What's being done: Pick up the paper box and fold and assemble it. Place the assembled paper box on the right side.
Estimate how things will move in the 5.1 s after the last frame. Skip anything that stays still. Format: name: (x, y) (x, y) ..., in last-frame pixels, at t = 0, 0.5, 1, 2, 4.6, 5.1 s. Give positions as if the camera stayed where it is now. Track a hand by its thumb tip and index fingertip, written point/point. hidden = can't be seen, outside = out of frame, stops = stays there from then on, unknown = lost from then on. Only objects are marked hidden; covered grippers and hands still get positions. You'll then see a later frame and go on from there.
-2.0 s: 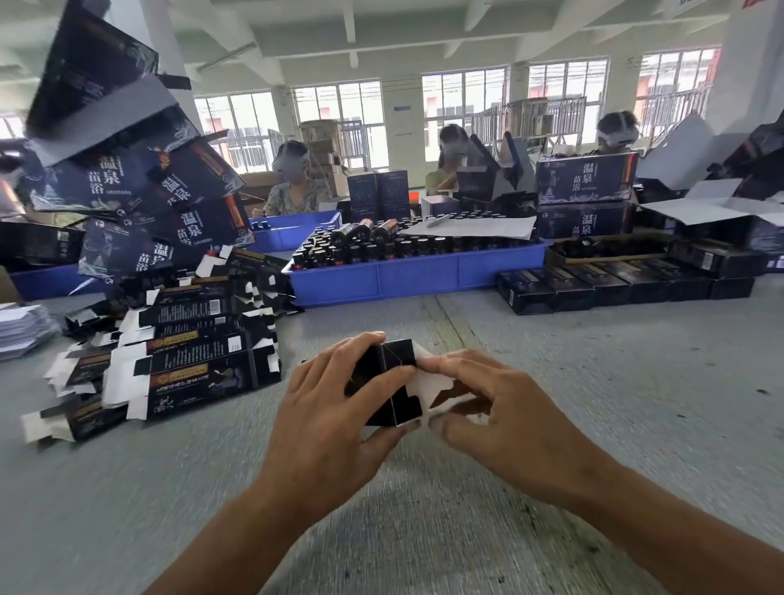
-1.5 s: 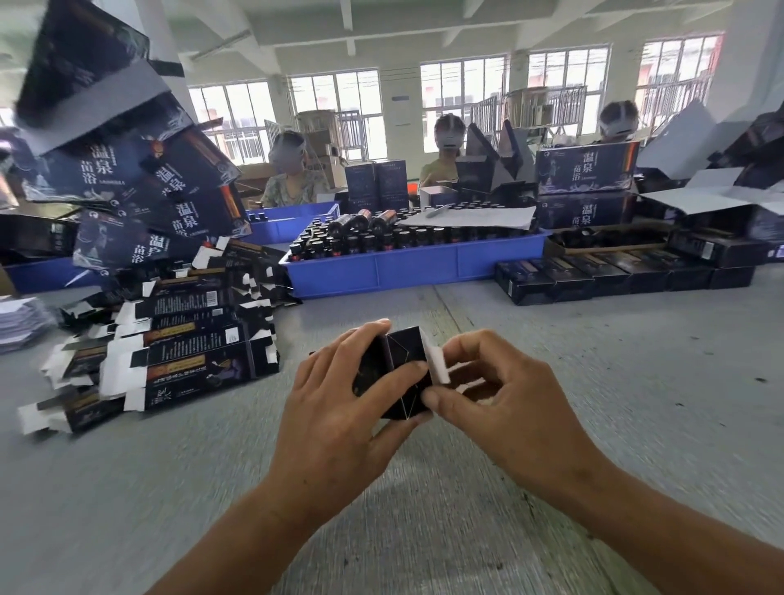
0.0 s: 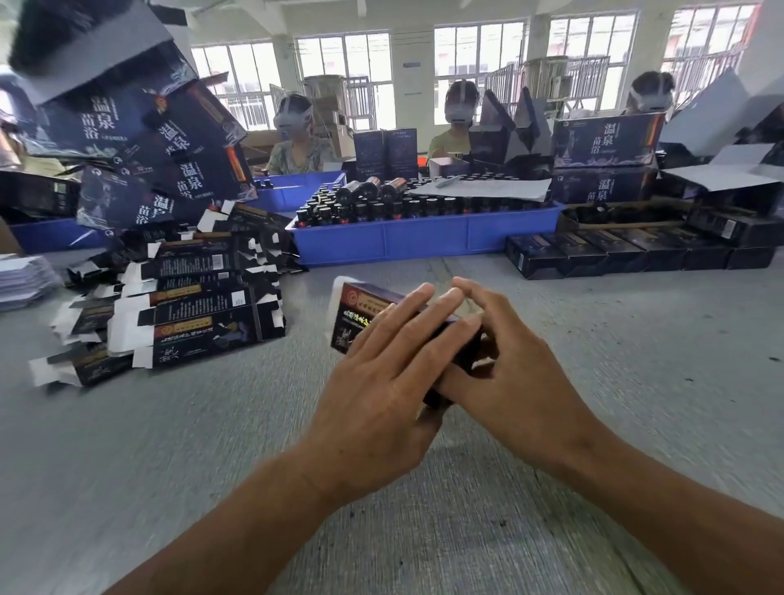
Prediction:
black printed paper box: (402, 337) (406, 332) (429, 355) (430, 361) hidden hidden
left hand: (447, 395)/(461, 309) (393, 315)/(382, 275) (426, 345)/(406, 272) (393, 304)/(408, 287) unknown
right hand: (420, 368)/(447, 277) (424, 399)/(437, 348) (463, 313)/(459, 259) (473, 299)/(465, 285) unknown

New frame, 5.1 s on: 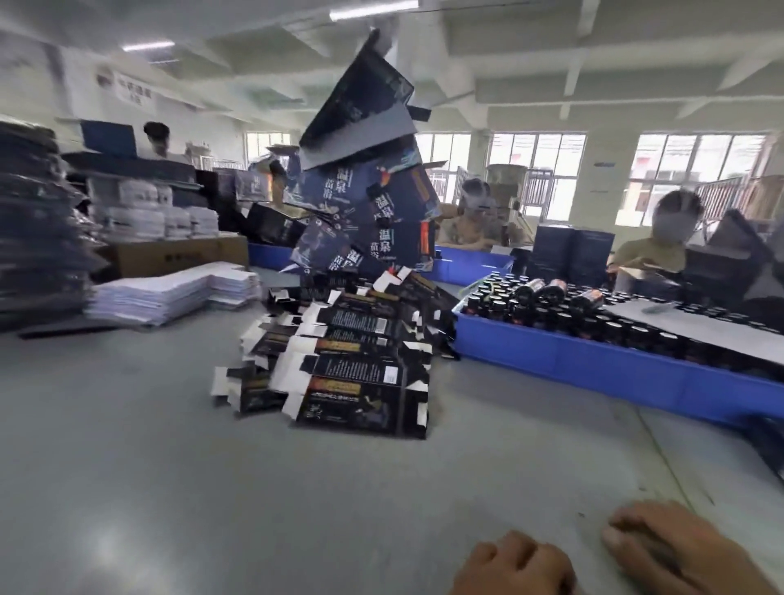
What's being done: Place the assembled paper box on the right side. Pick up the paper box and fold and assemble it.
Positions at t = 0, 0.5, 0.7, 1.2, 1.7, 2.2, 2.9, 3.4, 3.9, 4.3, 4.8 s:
pile of flat black box blanks: (358, 362) (358, 362) (358, 362) hidden hidden hidden hidden hidden hidden (369, 433) (369, 433)

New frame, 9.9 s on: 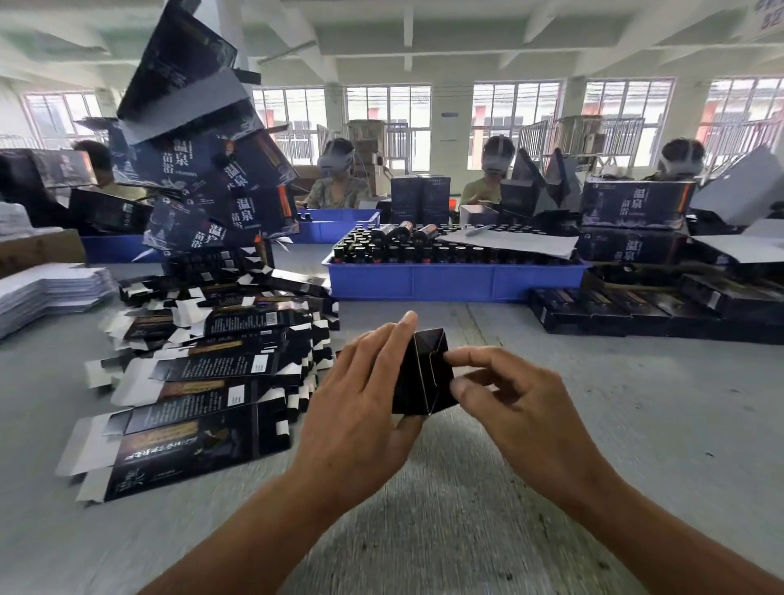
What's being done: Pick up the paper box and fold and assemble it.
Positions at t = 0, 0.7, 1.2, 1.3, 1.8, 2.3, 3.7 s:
black printed paper box: (416, 373) (431, 382) (455, 338) (452, 354) (436, 397) (432, 407) (431, 406)
left hand: (429, 411)/(406, 311) (439, 418)/(418, 326) (428, 385)/(403, 309) (422, 365)/(380, 307) (427, 376)/(409, 316) (405, 354)/(412, 343) (418, 367)/(415, 343)
right hand: (450, 384)/(440, 357) (449, 379)/(453, 363) (472, 400)/(479, 339) (467, 418)/(461, 366) (462, 367)/(473, 310) (471, 358)/(447, 327) (461, 362)/(454, 341)

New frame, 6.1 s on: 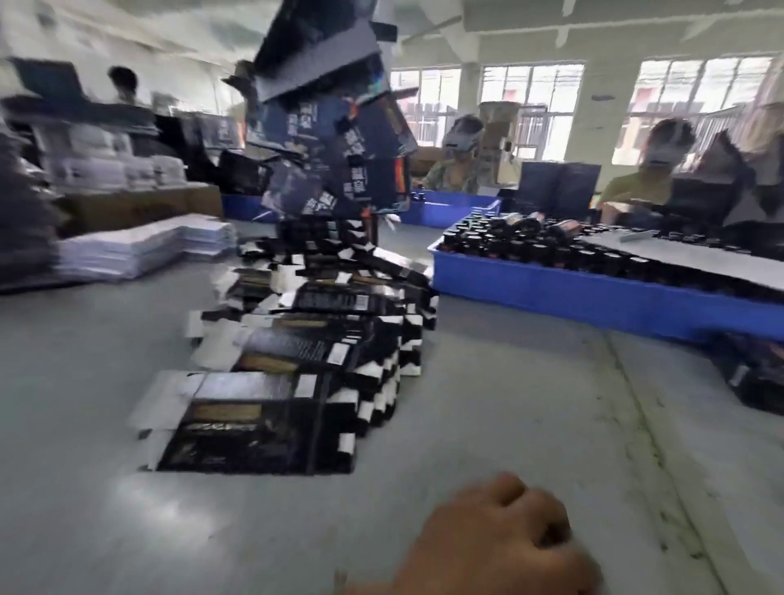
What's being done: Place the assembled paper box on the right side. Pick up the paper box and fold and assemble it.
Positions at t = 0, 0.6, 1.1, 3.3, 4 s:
pile of flat black box blanks: (288, 374) (267, 369) (311, 334) (307, 346) (307, 346)

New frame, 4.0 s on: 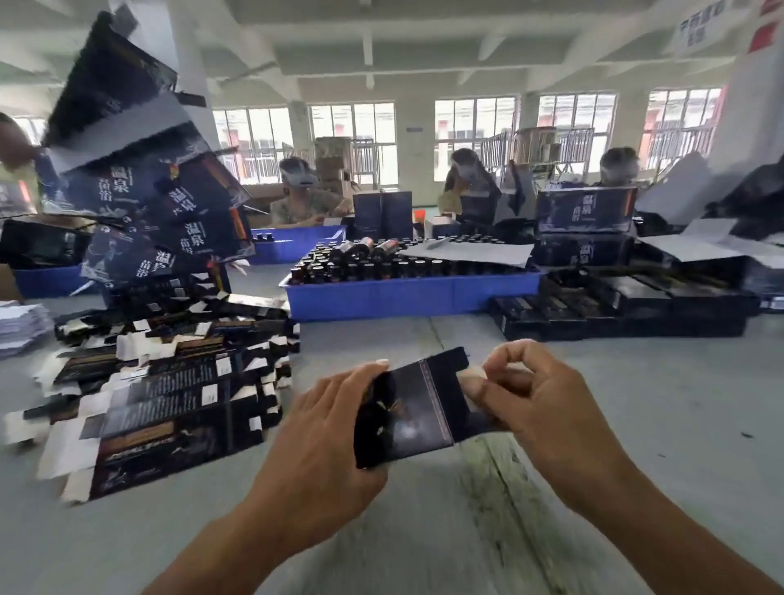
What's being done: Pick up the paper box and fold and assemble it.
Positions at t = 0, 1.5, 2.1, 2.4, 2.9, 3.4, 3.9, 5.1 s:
black printed paper box: (410, 409) (382, 416) (382, 417) (382, 414) (407, 425) (409, 431) (398, 404) (407, 460)
left hand: (391, 467)/(390, 366) (397, 471)/(409, 397) (395, 463)/(415, 401) (399, 461)/(407, 379) (413, 469)/(396, 368) (420, 468)/(407, 370) (380, 392)/(358, 344) (376, 398)/(386, 379)
right hand: (465, 375)/(479, 375) (451, 409)/(425, 384) (424, 434)/(427, 385) (428, 438)/(427, 409) (427, 425)/(431, 409) (413, 435)/(426, 380) (429, 472)/(429, 416) (450, 398)/(444, 352)

